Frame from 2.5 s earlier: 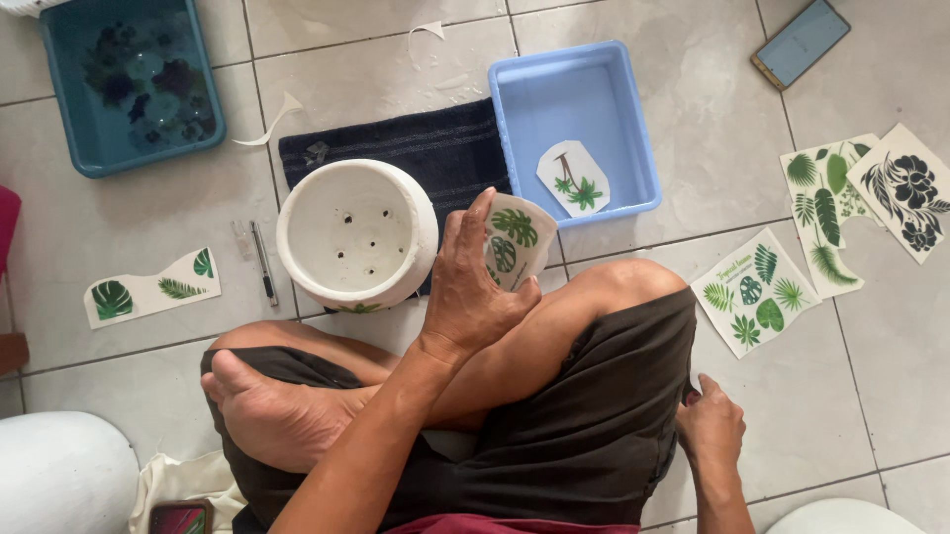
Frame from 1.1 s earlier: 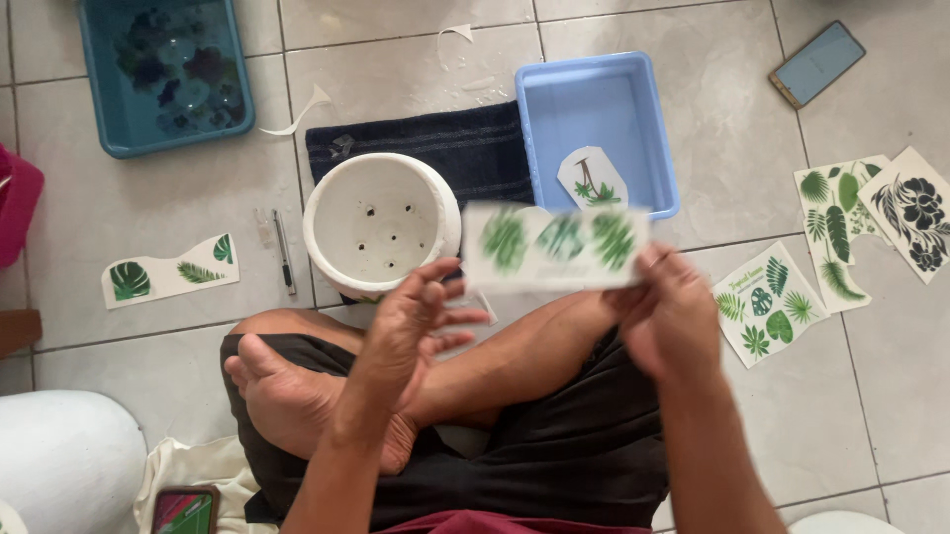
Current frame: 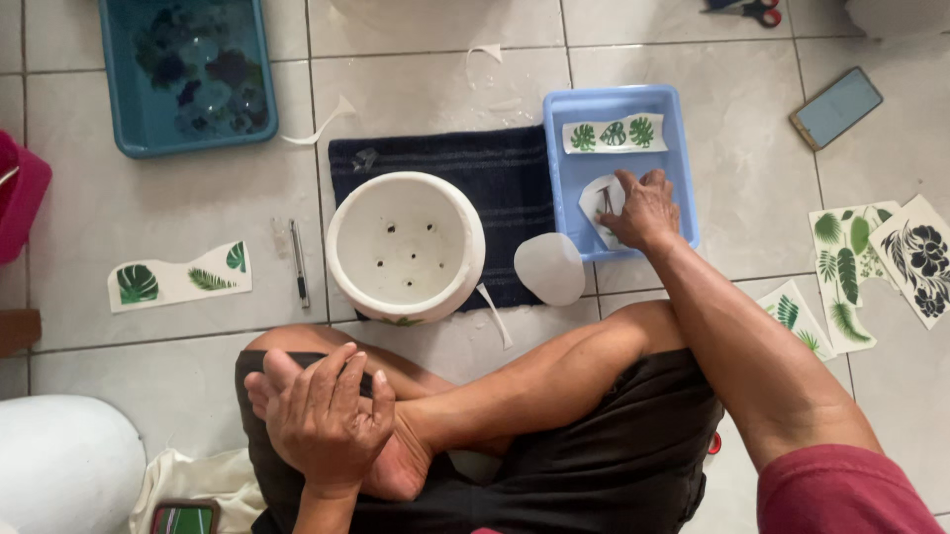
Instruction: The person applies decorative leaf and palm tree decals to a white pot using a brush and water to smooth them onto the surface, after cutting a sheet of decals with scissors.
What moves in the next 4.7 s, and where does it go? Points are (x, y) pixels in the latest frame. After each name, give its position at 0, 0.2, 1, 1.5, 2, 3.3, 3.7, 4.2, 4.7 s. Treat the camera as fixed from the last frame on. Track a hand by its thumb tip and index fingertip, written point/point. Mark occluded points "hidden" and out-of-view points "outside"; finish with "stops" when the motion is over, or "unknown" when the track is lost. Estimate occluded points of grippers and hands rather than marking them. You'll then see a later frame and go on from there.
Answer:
palm tree decal cutout: (603, 205) (602, 207) (604, 209) (601, 175) (586, 202) (595, 168) (589, 177) (581, 181) (582, 183)
left hand: (366, 371)/(360, 359) (366, 370)/(362, 358) (368, 367)/(363, 355) (386, 351)/(369, 337) (584, 177)/(553, 155) (597, 150)/(579, 137) (592, 129)/(576, 141) (577, 134)/(569, 147) (577, 137)/(571, 148)
right hand: (597, 218)/(616, 178) (595, 227)/(620, 186) (611, 210)/(617, 203) (613, 176)/(614, 170) (596, 198)/(594, 178) (632, 166)/(637, 166) (631, 165)/(630, 166) (626, 170)/(622, 175) (624, 171)/(622, 175)

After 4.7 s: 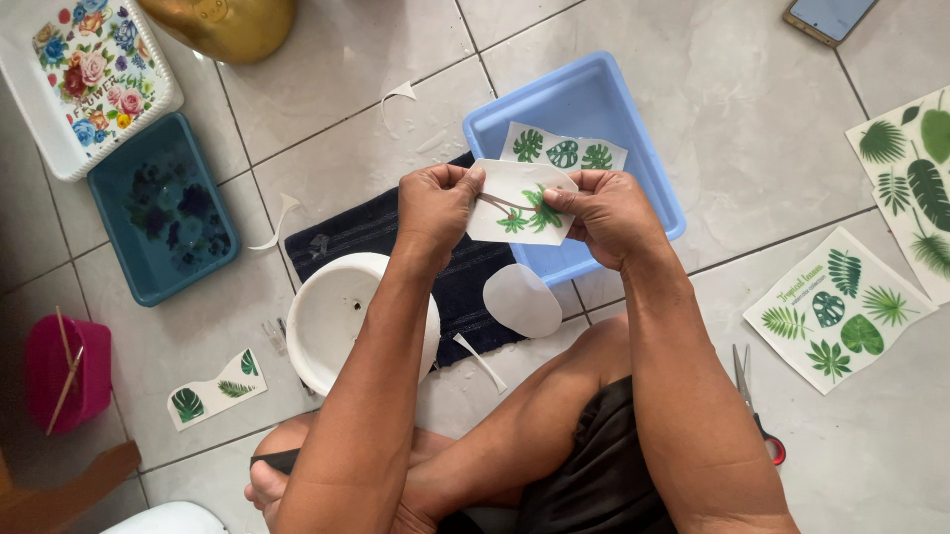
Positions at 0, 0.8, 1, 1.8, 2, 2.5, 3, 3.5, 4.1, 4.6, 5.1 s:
palm tree decal cutout: (520, 203) (516, 197) (515, 197) (511, 202) (510, 203) (507, 197) (507, 197) (507, 206) stops
left hand: (481, 170)/(482, 181) (480, 179)/(474, 181) (479, 179)/(472, 183) (475, 174)/(477, 184) (476, 173)/(476, 183) (475, 171)/(475, 180) (482, 182)/(477, 186) (479, 173)/(479, 184) (477, 176)/(480, 183) (507, 192)/(477, 175) (506, 190)/(483, 179)

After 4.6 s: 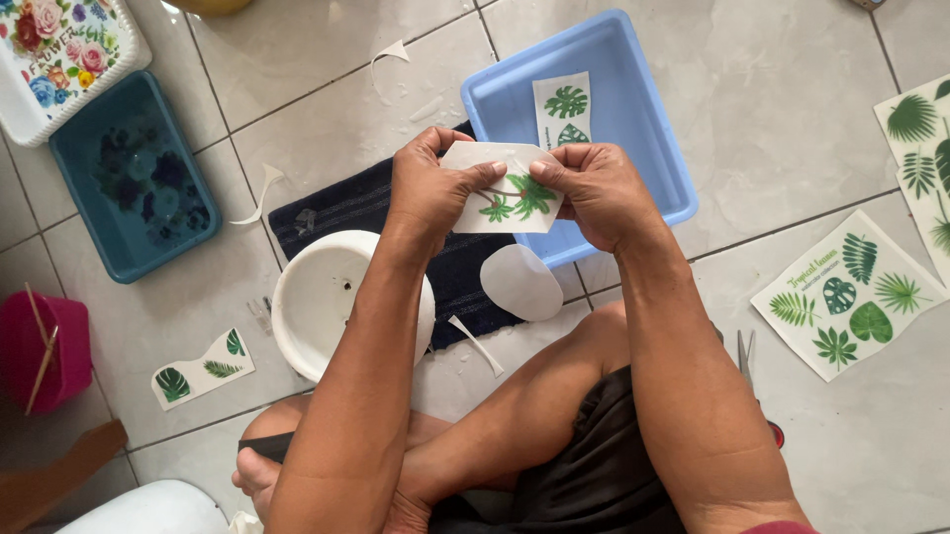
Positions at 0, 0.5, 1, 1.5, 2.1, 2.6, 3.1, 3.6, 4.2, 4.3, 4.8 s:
palm tree decal cutout: (502, 188) (504, 188) (503, 190) (503, 190) (506, 191) (507, 190) (505, 185) (504, 184) (508, 183) (519, 169) (510, 186)
left hand: (509, 167)/(477, 147) (509, 164)/(483, 152) (508, 167)/(486, 150) (508, 168)/(486, 150) (511, 160)/(490, 152) (498, 142)/(488, 149) (485, 149)/(481, 150) (485, 143)/(477, 146) (504, 157)/(492, 115) (497, 142)/(491, 134) (505, 153)/(495, 153)
right hand: (530, 162)/(533, 171) (531, 156)/(532, 169) (530, 164)/(532, 170) (528, 165)/(532, 171) (528, 160)/(532, 171) (528, 158)/(531, 169) (531, 156)/(535, 168) (529, 155)/(533, 169) (519, 171)/(509, 146) (521, 155)/(521, 135) (529, 141)/(535, 144)

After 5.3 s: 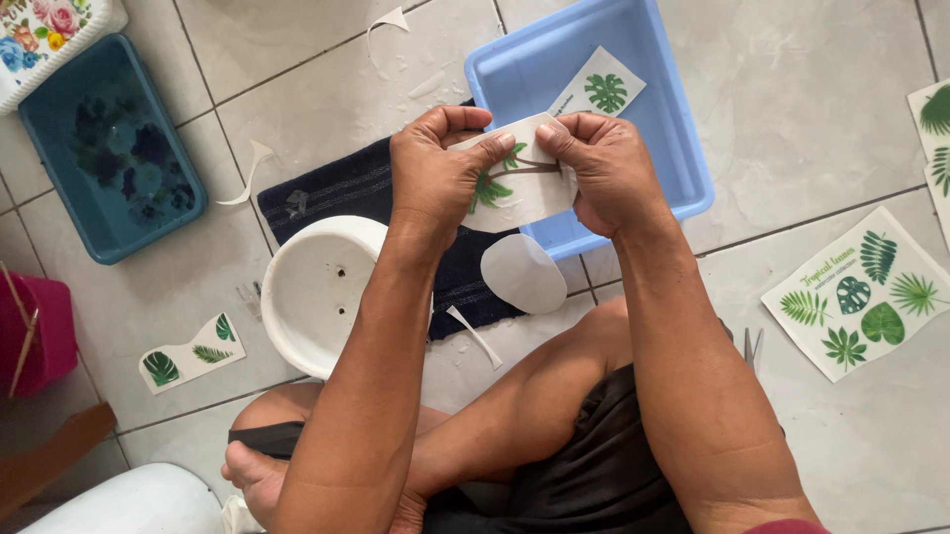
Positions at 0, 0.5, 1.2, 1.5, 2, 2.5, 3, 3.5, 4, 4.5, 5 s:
palm tree decal cutout: (515, 175) (515, 175) (511, 165) (513, 175) (513, 188) (520, 190) stops
left hand: (516, 137)/(489, 121) (513, 140)/(488, 119) (487, 130)/(473, 121) (492, 148)/(473, 125) (508, 150)/(482, 116) (512, 147)/(488, 113) (512, 151)/(489, 118) (501, 129)/(491, 119) (507, 148)/(490, 120) (505, 153)/(489, 123) (502, 132)/(492, 125)
right hand: (535, 125)/(538, 135) (533, 131)/(536, 138) (538, 128)/(537, 128) (531, 142)/(541, 140) (522, 155)/(516, 145) (521, 159)/(527, 158) (520, 165)/(524, 161) (523, 151)/(523, 160) (520, 159)/(523, 166) stops

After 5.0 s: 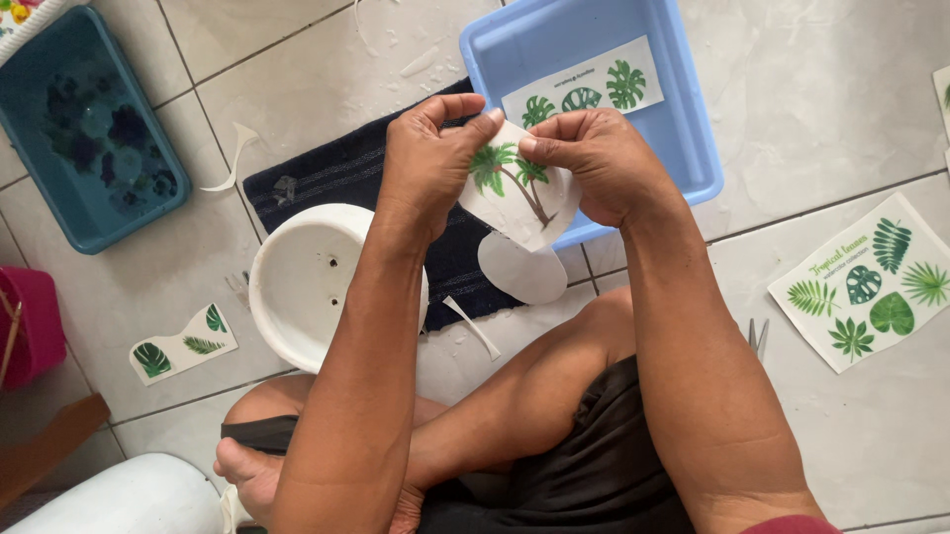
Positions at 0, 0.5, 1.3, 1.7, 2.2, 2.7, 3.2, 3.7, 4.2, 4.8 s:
palm tree decal cutout: (518, 182) (518, 185) (516, 176) (516, 177) (512, 175) (537, 153) (556, 160) (544, 143) (543, 151) (550, 155)
left hand: (501, 116)/(489, 108) (501, 116)/(486, 105) (486, 102)/(487, 109) (496, 128)/(476, 106) (483, 108)/(478, 112) (445, 123)/(429, 108) (201, 475)/(176, 468) outside outside outside
right hand: (520, 145)/(520, 152) (522, 132)/(521, 149) (523, 134)/(524, 144) (515, 136)/(515, 148) (517, 137)/(514, 145) (546, 145)/(552, 134) (568, 166)/(595, 125) (536, 187)/(535, 133) (530, 186)/(533, 126) (562, 162)/(592, 95)

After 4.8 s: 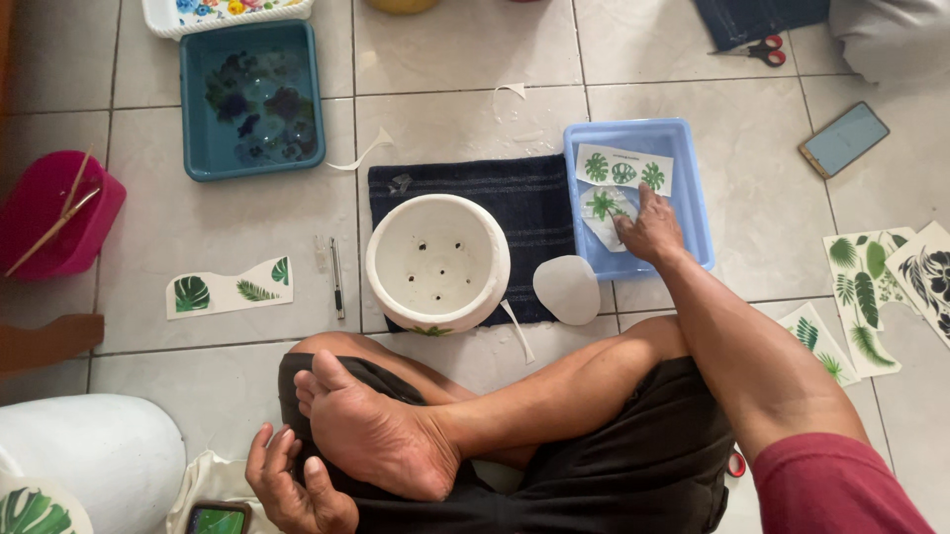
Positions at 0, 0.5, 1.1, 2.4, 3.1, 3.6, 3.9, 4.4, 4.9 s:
palm tree decal cutout: (606, 215) (606, 222) (618, 211) (647, 182) (645, 193) (641, 200) (649, 201) (645, 205) (628, 211)
round white pot: (438, 264) (438, 264) (438, 264) (438, 264) (438, 264) (438, 264) (438, 264) (442, 261) (408, 214)
left hand: (310, 461)/(290, 435) (307, 457)/(287, 434) (312, 449)/(298, 432) (588, 225)/(562, 219) (647, 201)/(631, 184) (646, 203)/(622, 194) (514, 268)/(489, 257) (478, 303)/(466, 312) (360, 120)/(410, 206)
right hand: (617, 218)/(641, 185) (611, 235)/(637, 216) (633, 213)/(633, 217) (671, 188)/(672, 169) (659, 214)/(659, 190) (661, 200)/(655, 190) (668, 199)/(670, 187) (663, 206)/(669, 189) (644, 216)/(642, 187)

